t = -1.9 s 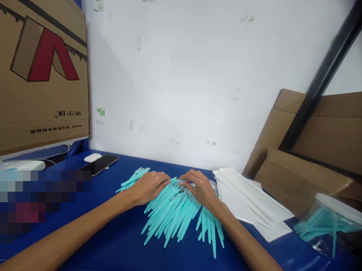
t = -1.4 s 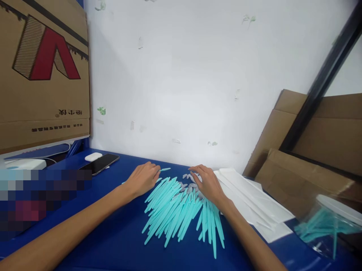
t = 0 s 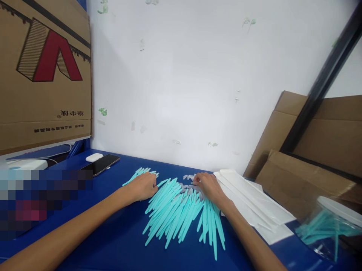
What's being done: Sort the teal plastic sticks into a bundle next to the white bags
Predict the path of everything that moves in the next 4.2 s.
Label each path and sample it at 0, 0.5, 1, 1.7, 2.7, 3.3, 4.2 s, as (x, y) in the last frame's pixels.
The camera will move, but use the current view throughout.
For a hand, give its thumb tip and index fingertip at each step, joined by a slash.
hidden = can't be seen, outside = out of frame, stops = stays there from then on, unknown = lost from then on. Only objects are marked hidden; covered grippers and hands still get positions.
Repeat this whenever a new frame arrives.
teal plastic stick: (160, 184) (159, 183) (159, 183) (172, 177) (170, 174) hidden hidden
teal plastic stick: hidden hidden hidden hidden hidden (164, 184) (169, 177)
small clear plastic cap: hidden (190, 176) (185, 178) (184, 176) (179, 173) hidden hidden
right hand: (194, 182)/(195, 182) (192, 177)/(191, 178) (188, 181)/(185, 178) (188, 178)/(186, 175) (185, 180)/(183, 173) (191, 186)/(190, 185) (191, 180)/(191, 182)

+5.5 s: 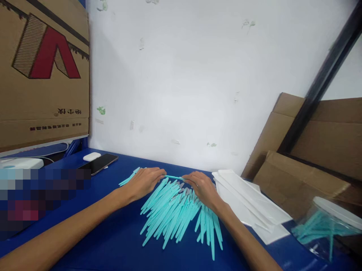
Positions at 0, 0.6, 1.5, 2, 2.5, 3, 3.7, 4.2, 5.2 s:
teal plastic stick: (171, 177) (151, 171) hidden hidden hidden hidden hidden hidden hidden
teal plastic stick: hidden hidden (164, 174) (170, 175) (173, 177) (172, 179) hidden hidden hidden
left hand: (162, 176)/(166, 176) (146, 171)/(144, 177) (159, 177)/(159, 177) (158, 176)/(163, 176) (153, 177)/(164, 179) (158, 178)/(167, 179) (158, 180)/(152, 183) (151, 185)/(149, 186) (154, 181)/(152, 183)
right hand: (186, 181)/(181, 178) (187, 185)/(179, 182) (188, 179)/(187, 178) (186, 177)/(184, 175) (185, 178)/(183, 177) (180, 181)/(178, 176) (188, 186)/(182, 188) (190, 187)/(188, 192) (190, 187)/(189, 189)

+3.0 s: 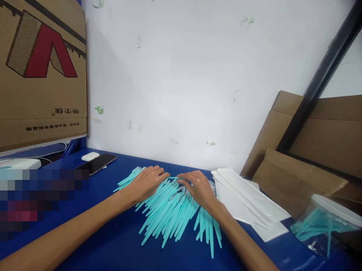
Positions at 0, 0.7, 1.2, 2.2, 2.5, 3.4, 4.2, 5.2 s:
teal plastic stick: hidden hidden (155, 183) (159, 181) (159, 181) (165, 178) (169, 178) (172, 179)
left hand: (157, 177)/(166, 178) (157, 179)/(151, 182) (150, 185)/(148, 186) (153, 180)/(152, 183) (154, 180)/(152, 183) (162, 179)/(162, 180) (165, 178)/(163, 181) (166, 180)/(166, 180)
right hand: (179, 181)/(177, 175) (187, 185)/(181, 187) (189, 186)/(187, 191) (189, 186)/(188, 188) (189, 187)/(187, 188) (191, 177)/(190, 181) (185, 181)/(182, 179) (184, 181)/(180, 179)

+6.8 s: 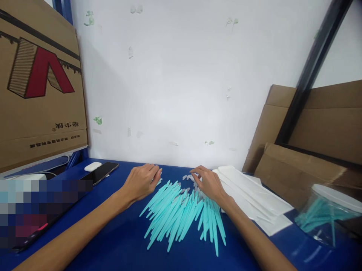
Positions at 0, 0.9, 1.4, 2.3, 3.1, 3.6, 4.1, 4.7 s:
teal plastic stick: hidden hidden hidden (163, 189) (170, 182) stops
right hand: (195, 174)/(191, 173) (195, 172)/(191, 170) (192, 178)/(188, 177) (193, 181)/(191, 184) (193, 182)/(189, 185) (191, 183)/(188, 186) (191, 182)/(188, 183) (188, 180)/(184, 178)

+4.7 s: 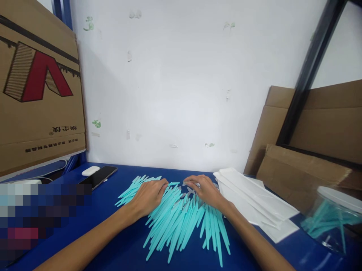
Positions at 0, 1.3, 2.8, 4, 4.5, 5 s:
teal plastic stick: (171, 184) (164, 177) hidden hidden hidden hidden
teal plastic stick: hidden hidden (170, 183) (173, 184) (173, 188) (157, 175)
small clear plastic cap: hidden hidden (185, 181) (184, 181) (173, 176) (163, 172)
left hand: (167, 185)/(167, 189) (161, 180)/(160, 183) (161, 185)/(164, 188) (165, 183)/(168, 189) (170, 188)/(171, 193) (153, 177)/(152, 180)
right hand: (188, 184)/(184, 181) (189, 182)/(186, 182) (189, 182)/(187, 180) (190, 182)/(186, 181) (183, 190)/(178, 189) (195, 178)/(192, 177)

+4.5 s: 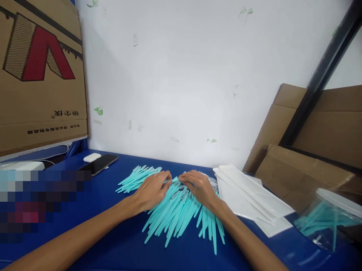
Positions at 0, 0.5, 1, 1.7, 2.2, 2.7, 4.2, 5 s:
teal plastic stick: (173, 180) (157, 166) hidden hidden hidden hidden hidden hidden
teal plastic stick: hidden hidden hidden (165, 181) (170, 176) (173, 176) hidden hidden
small clear plastic cap: (173, 168) (164, 163) hidden hidden hidden hidden hidden hidden
left hand: (170, 180)/(170, 184) (154, 167)/(152, 171) (163, 178)/(160, 181) (158, 182)/(159, 186) (161, 180)/(166, 179) (165, 180)/(167, 180) (164, 185)/(166, 184) (155, 182)/(157, 184)
right hand: (183, 182)/(178, 180) (195, 172)/(192, 171) (190, 180)/(186, 177) (192, 180)/(184, 178) (190, 169)/(187, 166) (186, 172)/(186, 172) (190, 181)/(185, 181) (188, 179)/(184, 178)

